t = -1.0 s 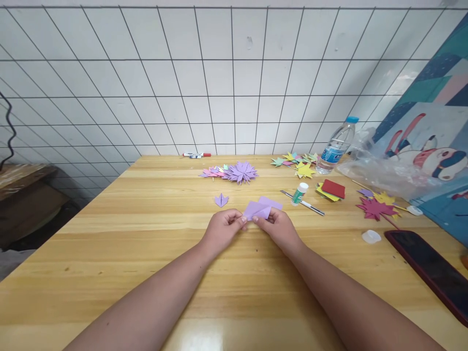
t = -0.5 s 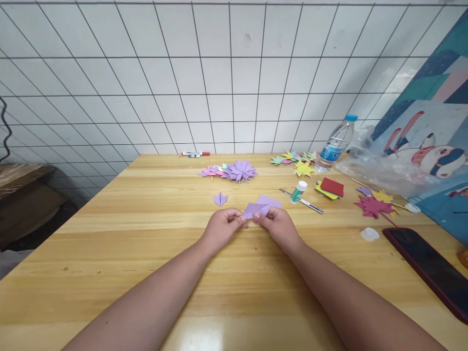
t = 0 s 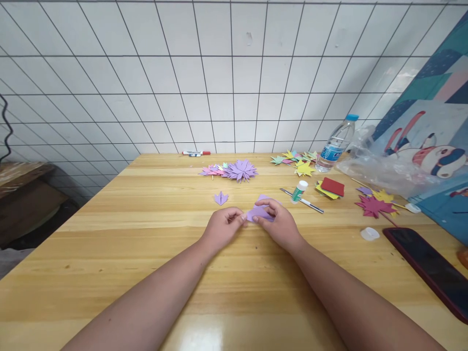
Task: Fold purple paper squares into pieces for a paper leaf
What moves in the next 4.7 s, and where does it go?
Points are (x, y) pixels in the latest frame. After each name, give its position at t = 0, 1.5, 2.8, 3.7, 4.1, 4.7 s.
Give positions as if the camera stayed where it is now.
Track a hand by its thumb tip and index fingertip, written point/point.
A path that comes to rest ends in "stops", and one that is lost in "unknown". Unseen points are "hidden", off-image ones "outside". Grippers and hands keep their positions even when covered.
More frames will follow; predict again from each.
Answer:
folded purple paper: (257, 214) (254, 225) (256, 225) (254, 214) (249, 227) (247, 223)
left hand: (247, 217)/(247, 223) (247, 214)/(248, 221) (250, 221)/(251, 225) (246, 215)/(246, 219) (248, 219)/(248, 217) (244, 213)/(243, 212)
right hand: (256, 217)/(257, 205) (256, 219)/(250, 220) (254, 216)/(254, 220) (256, 211)/(253, 205) (252, 221)/(252, 221) (254, 216)/(251, 215)

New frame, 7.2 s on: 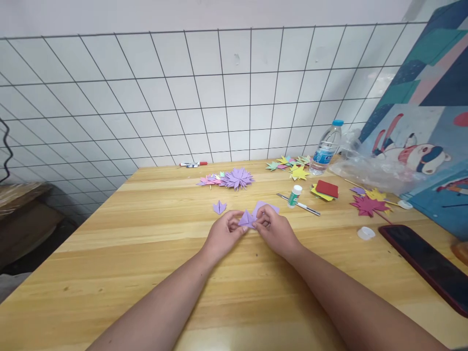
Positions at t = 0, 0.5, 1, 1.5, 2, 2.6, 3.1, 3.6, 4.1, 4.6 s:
folded purple paper: (248, 219) (248, 222) (247, 225) (249, 225) (249, 227) (251, 233) (246, 227) (250, 225) (250, 225) (253, 233)
left hand: (249, 226)/(245, 214) (244, 221)/(247, 229) (246, 222)/(246, 228) (248, 226)/(243, 219) (247, 221)/(246, 230) (249, 225)/(247, 232) (244, 219)/(245, 223) (246, 220)/(246, 224) (250, 227)/(250, 230) (250, 228)/(250, 232)
right hand: (256, 223)/(255, 217) (253, 230)/(247, 211) (258, 224)/(247, 214) (258, 222)/(257, 219) (256, 223)/(258, 220) (249, 224)/(254, 228) (251, 224)/(254, 230) (250, 235)/(250, 204) (251, 226)/(250, 220) (253, 226)/(250, 225)

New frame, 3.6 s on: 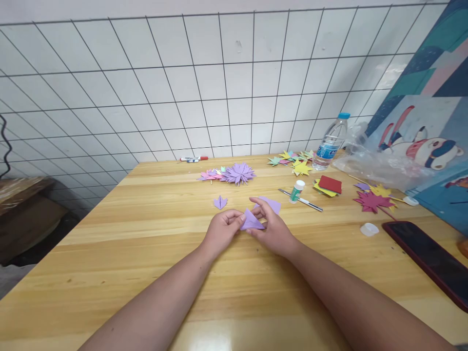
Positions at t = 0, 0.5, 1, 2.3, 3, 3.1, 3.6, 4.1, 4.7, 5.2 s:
left hand: (247, 216)/(247, 220) (251, 223)/(251, 226) (251, 224)/(251, 228) (248, 223)/(250, 230) (248, 223)/(249, 227) (248, 224)/(249, 228) (248, 218)/(246, 222) (248, 217)/(247, 221) (249, 219)/(249, 224) (247, 214)/(247, 220)
right hand: (251, 231)/(251, 200) (252, 222)/(251, 216) (253, 222)/(251, 221) (253, 220)/(254, 228) (253, 221)/(253, 224) (253, 221)/(253, 224) (257, 221)/(253, 209) (256, 222)/(251, 222) (253, 224)/(251, 225) (256, 222)/(249, 218)

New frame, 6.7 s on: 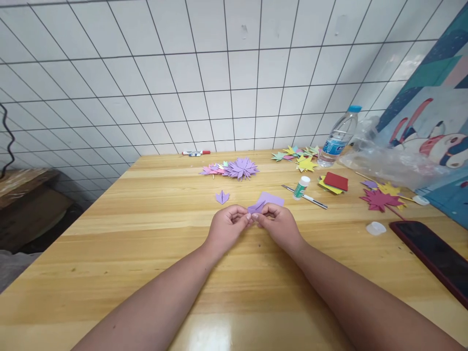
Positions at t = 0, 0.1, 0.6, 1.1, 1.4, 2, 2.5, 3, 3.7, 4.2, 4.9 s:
folded purple paper: (256, 208) (256, 207) (255, 210) (257, 214) (256, 216) (254, 218) (246, 209) (246, 209) (248, 208) (246, 209) (246, 212)
right hand: (252, 215)/(257, 220) (252, 214)/(257, 220) (251, 215)/(256, 218) (252, 215)/(256, 220) (254, 210)/(256, 219) (257, 219)/(253, 218) (264, 216)/(253, 215) (258, 216)/(253, 217) (255, 215)/(255, 200) (255, 215)/(253, 210) (257, 215)/(253, 212)

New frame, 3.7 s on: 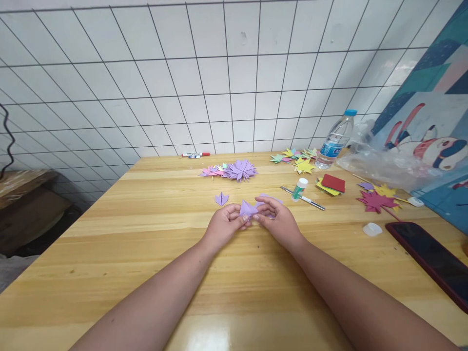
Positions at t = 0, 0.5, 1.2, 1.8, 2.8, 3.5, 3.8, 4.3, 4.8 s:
left hand: (252, 216)/(250, 212) (252, 216)/(249, 213) (256, 222)/(252, 216) (253, 219)/(250, 220) (254, 221)/(253, 220) (255, 221)/(254, 223) (254, 223)/(252, 228) (255, 224)/(249, 229) (251, 218)/(247, 222)
right hand: (254, 216)/(255, 202) (254, 216)/(252, 211) (256, 217)/(252, 214) (254, 218)/(252, 215) (254, 217)/(254, 216) (253, 215)/(254, 219) (253, 216)/(253, 218) (254, 216)/(256, 218) (255, 213)/(259, 220)

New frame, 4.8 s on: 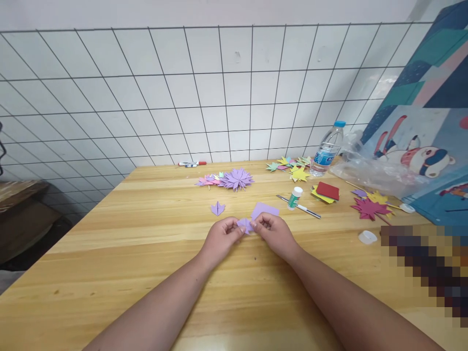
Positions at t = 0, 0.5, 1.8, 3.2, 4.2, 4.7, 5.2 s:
folded purple paper: (245, 225) (245, 225) (252, 239) (248, 227) (244, 228) (245, 230) (245, 232)
left hand: (248, 228)/(243, 232) (248, 228)/(243, 232) (252, 237)/(252, 238) (248, 226)/(245, 225) stops
right hand: (252, 223)/(256, 230) (250, 228)/(249, 219) (249, 232)/(247, 233) (257, 223)/(253, 217) (255, 225)/(247, 225) (253, 227)/(249, 219) (252, 228)/(249, 225)

